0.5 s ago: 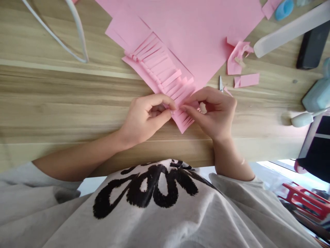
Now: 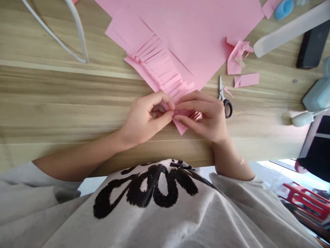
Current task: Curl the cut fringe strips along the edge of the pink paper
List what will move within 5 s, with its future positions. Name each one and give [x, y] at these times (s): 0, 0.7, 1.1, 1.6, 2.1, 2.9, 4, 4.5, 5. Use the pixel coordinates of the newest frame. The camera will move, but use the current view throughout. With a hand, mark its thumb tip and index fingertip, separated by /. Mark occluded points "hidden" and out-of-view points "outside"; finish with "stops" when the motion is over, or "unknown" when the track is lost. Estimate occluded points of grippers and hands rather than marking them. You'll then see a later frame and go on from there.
right hand: [176, 116]/[172, 111] [177, 115]/[177, 113] [188, 104]/[190, 103] [189, 102]/[194, 104] [184, 111]/[185, 107] [189, 98]/[192, 97] [188, 105]/[187, 101] [184, 114]/[183, 109] [184, 113]/[184, 111]

